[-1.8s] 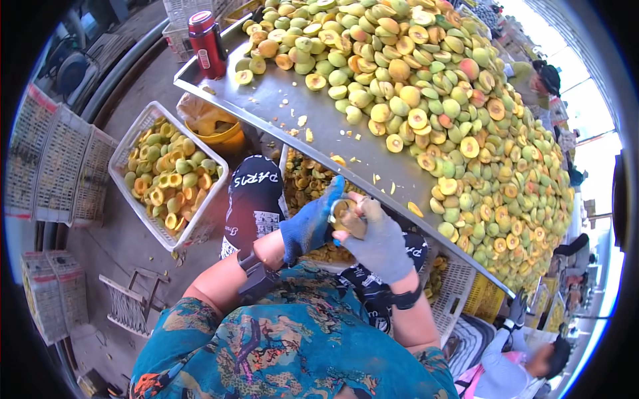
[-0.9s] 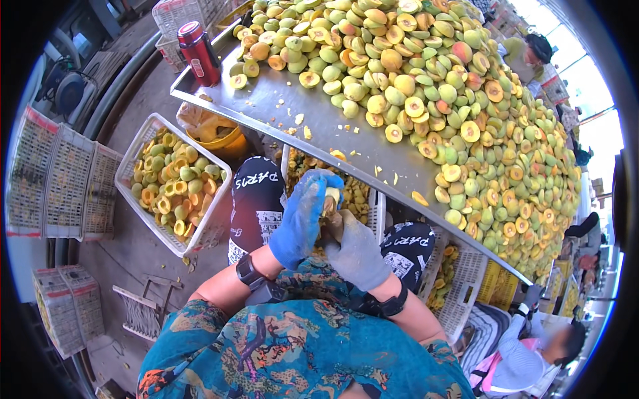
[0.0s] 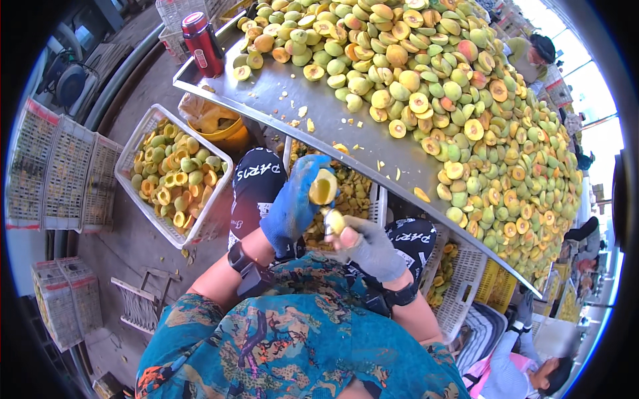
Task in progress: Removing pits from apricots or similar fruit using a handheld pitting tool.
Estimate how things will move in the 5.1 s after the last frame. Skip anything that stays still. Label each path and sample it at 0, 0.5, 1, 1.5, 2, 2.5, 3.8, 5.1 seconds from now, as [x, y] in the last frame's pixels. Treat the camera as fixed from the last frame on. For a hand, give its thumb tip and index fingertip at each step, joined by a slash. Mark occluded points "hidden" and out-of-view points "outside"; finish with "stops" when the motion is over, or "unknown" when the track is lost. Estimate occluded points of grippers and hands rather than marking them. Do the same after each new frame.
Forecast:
wooden-handled pitting tool: [332, 228] [343, 208] [377, 187] [422, 184] [369, 182] [334, 208] [360, 197] [429, 175]
yellow-green apricot half: [323, 188] [320, 211] [281, 189] hidden hidden hidden hidden hidden
orange-yellow apricot half: hidden hidden hidden hidden [336, 189] [323, 188] [330, 203] hidden
left hand: [333, 188]/[329, 164] [319, 207]/[319, 188] [270, 167]/[270, 166] [144, 152]/[133, 150] [325, 163]/[347, 158] [310, 158]/[340, 168] [334, 202]/[336, 185] [168, 159]/[156, 144]
right hand: [338, 232]/[325, 228] [332, 221]/[347, 207] [369, 192]/[382, 186] [417, 191]/[430, 187] [347, 190]/[364, 177] [326, 220]/[340, 205] [344, 204]/[349, 194] [420, 181]/[429, 170]

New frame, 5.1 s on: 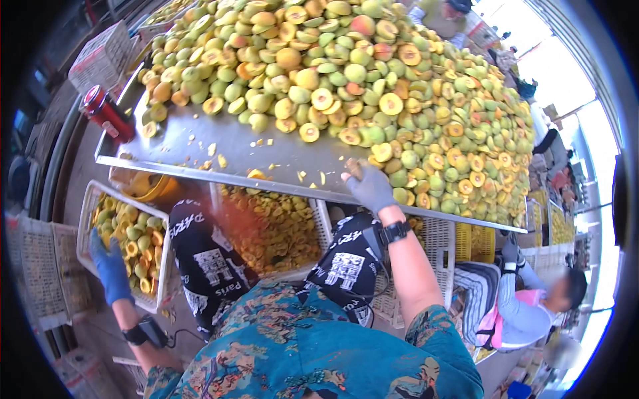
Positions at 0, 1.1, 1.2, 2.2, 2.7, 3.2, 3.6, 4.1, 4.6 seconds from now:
wooden-handled pitting tool: [354, 168] [272, 235] [268, 237] [265, 266] [269, 269] [282, 225] [273, 239] [270, 233] [290, 227]
orange-yellow apricot half: [381, 152] [257, 211] [261, 212] [268, 237] [267, 224] [267, 232] [258, 220] [254, 225] [230, 234]
left hand: [111, 237]/[97, 226] [243, 215]/[249, 196] [244, 215]/[247, 197] [245, 231]/[264, 237] [226, 221]/[260, 210] [255, 236]/[256, 217] [239, 223]/[245, 209] [242, 226]/[236, 215] [220, 233]/[217, 219]
right hand: [346, 177]/[354, 162] [265, 245]/[275, 225] [262, 252]/[271, 230] [262, 277]/[268, 260] [270, 291]/[268, 292] [270, 239]/[276, 223] [271, 253]/[277, 227] [267, 244]/[271, 219] [294, 238]/[295, 220]

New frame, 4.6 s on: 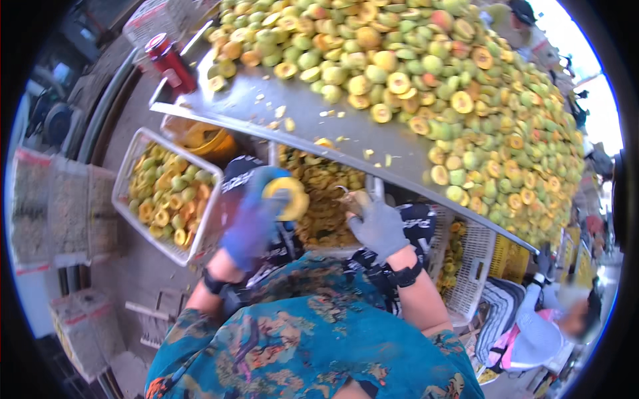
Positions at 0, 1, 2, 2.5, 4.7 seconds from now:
wooden-handled pitting tool: [351, 201] [367, 171] [311, 219] [312, 220] [341, 195]
yellow apricot half: hidden [346, 175] [296, 201] [301, 202] [313, 190]
left hand: [284, 193]/[282, 178] [331, 174]/[339, 154] [263, 171]/[308, 181] [282, 185]/[310, 186] [307, 181]/[315, 167]
right hand: [352, 214]/[358, 196] [347, 186]/[351, 174] [302, 230]/[312, 219] [308, 230]/[316, 218] [319, 208]/[332, 189]

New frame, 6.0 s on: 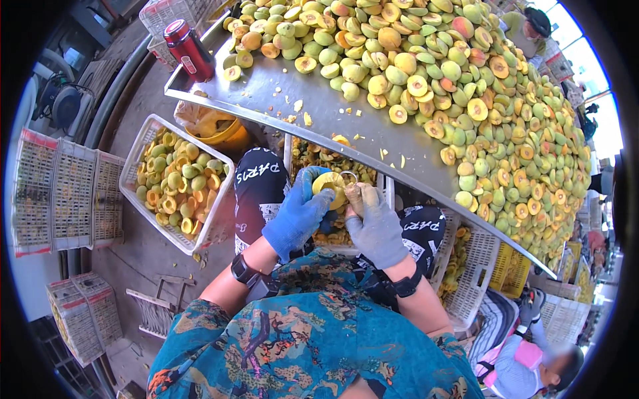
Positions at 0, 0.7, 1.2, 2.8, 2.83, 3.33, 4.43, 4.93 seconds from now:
wooden-handled pitting tool: [353, 196] [418, 152] [443, 155] [326, 220] [326, 221] [331, 236] [356, 215] [421, 126]
yellow apricot half: [329, 190] [201, 163] hidden hidden hidden hidden hidden hidden
yellow apricot half: hidden hidden hidden [319, 195] [320, 196] [334, 191] [221, 165] hidden
left hand: [330, 193]/[329, 176] [200, 165]/[193, 150] [241, 174]/[240, 160] [301, 156]/[332, 179] [303, 157]/[333, 182] [323, 165]/[346, 178] [223, 156]/[218, 152] [211, 169]/[190, 146]
right hand: [348, 208]/[358, 186] [416, 163]/[426, 151] [434, 161]/[441, 143] [316, 232]/[323, 222] [317, 233]/[323, 223] [335, 243]/[321, 255] [355, 222]/[368, 215] [411, 136]/[420, 123]

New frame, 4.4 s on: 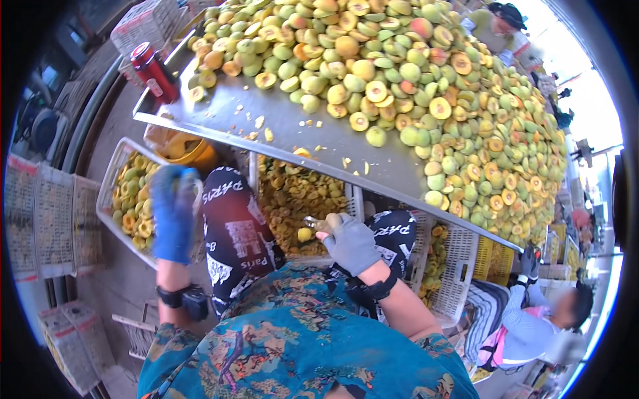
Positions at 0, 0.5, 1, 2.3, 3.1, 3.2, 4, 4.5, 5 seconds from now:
wooden-handled pitting tool: [321, 225] [383, 131] [379, 148] [301, 221] [304, 233] [302, 237] [316, 235] [327, 204] [317, 217]
yellow-green apricot half: [376, 137] [376, 134] [364, 148] [286, 200] [301, 214] [301, 217] [278, 199] [293, 208] [279, 207]
left hand: [186, 178]/[182, 174] [177, 191]/[156, 170] [263, 180]/[272, 170] [272, 175]/[300, 179] [298, 182]/[315, 194] [299, 186]/[313, 195] [262, 179]/[286, 178] [291, 204]/[297, 183] [294, 219]/[290, 185]
right hand: [321, 232]/[334, 224] [374, 142]/[383, 128] [371, 156]/[370, 157] [289, 232]/[298, 221] [295, 246]/[298, 253] [293, 249]/[298, 258] [307, 245]/[312, 235] [315, 212]/[318, 209] [310, 233]/[321, 211]

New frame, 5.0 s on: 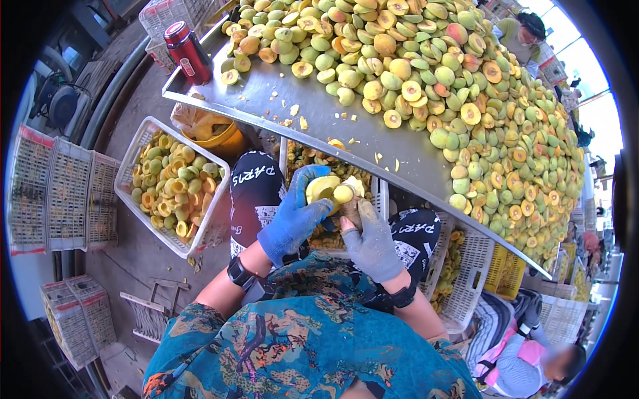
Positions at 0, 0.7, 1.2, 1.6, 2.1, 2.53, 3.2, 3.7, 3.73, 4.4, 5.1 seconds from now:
wooden-handled pitting tool: [350, 208] [355, 206] [454, 137] [414, 152] [341, 200] [330, 204] [325, 223] [324, 238] [324, 239] [332, 233] [348, 212]
yellow-green apricot half: [323, 193] [207, 164] hidden hidden hidden hidden hidden hidden hidden hidden hidden
green apricot half: hidden hidden hidden [395, 159] [326, 174] [322, 181] [320, 200] [315, 217] [315, 218] [323, 190] [322, 209]
pale green apricot half: hidden hidden [437, 139] [387, 139] stops
left hand: [329, 207]/[327, 174] [208, 169]/[194, 147] [185, 170]/[162, 151] [300, 159]/[304, 152] [323, 169]/[324, 155] [323, 170]/[327, 159] [310, 176]/[329, 189] [318, 183]/[338, 214] [318, 182]/[339, 213] [312, 165]/[332, 169] [312, 207]/[319, 185]
right hand: [342, 224]/[354, 202] [363, 212]/[365, 197] [442, 147]/[454, 134] [405, 160]/[400, 151] [333, 211]/[345, 198] [320, 214]/[333, 200] [313, 234]/[314, 231] [316, 246]/[320, 261] [318, 245]/[321, 259] [326, 246]/[317, 243] [347, 211]/[343, 218]

